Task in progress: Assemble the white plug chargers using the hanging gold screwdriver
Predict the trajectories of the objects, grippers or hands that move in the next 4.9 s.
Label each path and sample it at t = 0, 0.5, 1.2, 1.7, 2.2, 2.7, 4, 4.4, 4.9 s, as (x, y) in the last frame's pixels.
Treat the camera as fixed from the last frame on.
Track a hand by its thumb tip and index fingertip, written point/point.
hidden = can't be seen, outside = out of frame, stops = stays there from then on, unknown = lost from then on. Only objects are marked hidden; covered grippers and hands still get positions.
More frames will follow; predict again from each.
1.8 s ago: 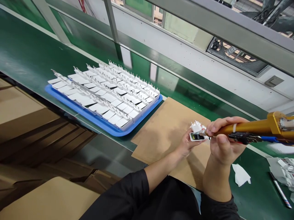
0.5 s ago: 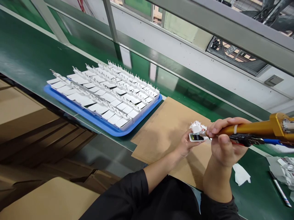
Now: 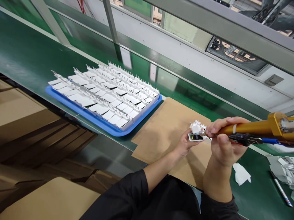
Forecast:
gold hanging screwdriver: (263, 128) (263, 128) (268, 130) (271, 122) (264, 112) (258, 112) (285, 112) stops
white plug charger: (196, 136) (195, 136) (195, 136) (182, 131) (180, 131) (180, 131) (203, 133) (234, 136) (230, 130)
left hand: (203, 142)/(199, 130) (202, 142)/(198, 130) (202, 142)/(199, 129) (185, 138)/(183, 127) (185, 137)/(182, 123) (184, 135)/(185, 123) (209, 142)/(207, 119) (235, 146)/(238, 116) (234, 138)/(230, 115)
right hand: (216, 135)/(229, 123) (216, 135)/(228, 122) (214, 135)/(228, 122) (215, 133)/(227, 117) (220, 124)/(228, 113) (223, 122)/(224, 112) (255, 134)/(249, 137) (253, 138)/(247, 135) (246, 132)/(241, 132)

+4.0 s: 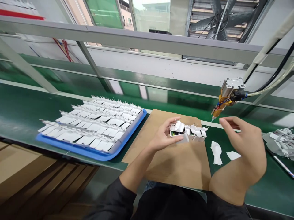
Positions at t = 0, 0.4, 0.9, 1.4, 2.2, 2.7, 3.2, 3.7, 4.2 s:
white plug charger: (178, 133) (198, 127) (194, 123) (195, 123) (194, 120) (195, 121) (196, 122) (189, 120) (193, 121)
left hand: (183, 138)/(180, 119) (202, 135)/(199, 108) (199, 128)/(194, 109) (200, 131)/(194, 109) (201, 128)/(196, 104) (200, 131)/(196, 103) (201, 130)/(194, 123) (191, 117)/(182, 115) (196, 124)/(192, 114)
right hand: (217, 120)/(217, 123) (211, 123)/(204, 122) (206, 120)/(201, 122) (212, 121)/(206, 120) (200, 120)/(199, 111) (202, 123)/(199, 115) (201, 123)/(198, 114) (188, 134)/(194, 110) (186, 133)/(200, 114)

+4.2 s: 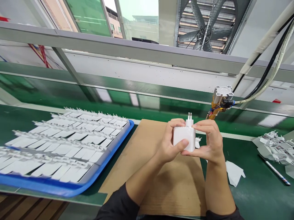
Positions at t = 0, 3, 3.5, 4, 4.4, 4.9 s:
white plug charger: (184, 137) (171, 146) (170, 145) (177, 152) (137, 181) (108, 190)
left hand: (187, 142)/(183, 129) (165, 144)/(183, 123) unknown
right hand: (177, 152)/(192, 129) (165, 150)/(171, 129) (166, 147)/(171, 129) (169, 159)/(180, 130) (154, 198)/(153, 133) (143, 186)/(130, 164)

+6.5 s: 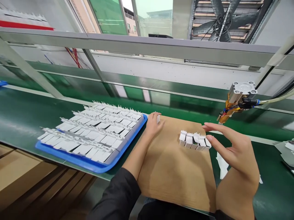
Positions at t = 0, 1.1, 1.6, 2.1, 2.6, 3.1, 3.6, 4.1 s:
white plug charger: (182, 138) (181, 133) (181, 134) (181, 133) (181, 133) stops
left hand: (164, 120)/(161, 115) (184, 136)/(183, 130) (183, 137)/(183, 134) (183, 137)/(182, 132) (183, 137)/(181, 132) (182, 140)/(180, 132) (184, 140)/(180, 131) (182, 138)/(178, 125)
right hand: (208, 135)/(205, 126) (190, 135)/(185, 124) (190, 129)/(187, 129) (189, 125)/(188, 127) (188, 126)/(188, 128) (189, 131)/(186, 132) (188, 129)/(186, 130) (247, 115)/(256, 110)

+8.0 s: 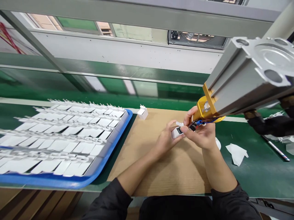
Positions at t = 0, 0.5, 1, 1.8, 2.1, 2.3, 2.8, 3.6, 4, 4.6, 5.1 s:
gold hanging screwdriver: (213, 103) (215, 105) (206, 117) hidden hidden hidden hidden hidden hidden hidden hidden
white plug charger: hidden hidden (167, 136) (172, 154) (174, 154) (175, 153) (175, 153) (176, 153) stops
right hand: (177, 129)/(186, 120) (179, 130)/(189, 118) (158, 146)/(176, 121) unknown

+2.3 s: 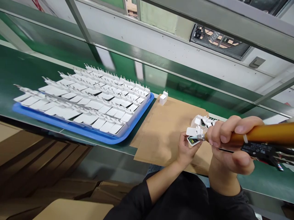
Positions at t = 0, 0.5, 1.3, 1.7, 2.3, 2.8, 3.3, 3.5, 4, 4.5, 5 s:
gold hanging screwdriver: (276, 135) (273, 133) (272, 132) (272, 132) (271, 132) (276, 132) (286, 129) (289, 130) (275, 111) (258, 94) (261, 90)
right hand: (236, 154)/(237, 136) (230, 144)/(238, 134) (230, 144)/(239, 132) (230, 145)/(240, 132) (229, 144)/(239, 131) (228, 147)/(239, 132) (230, 150)/(236, 129) (232, 149)/(238, 129) (239, 127)/(238, 114) (230, 110)/(236, 100) (242, 128)/(239, 117)

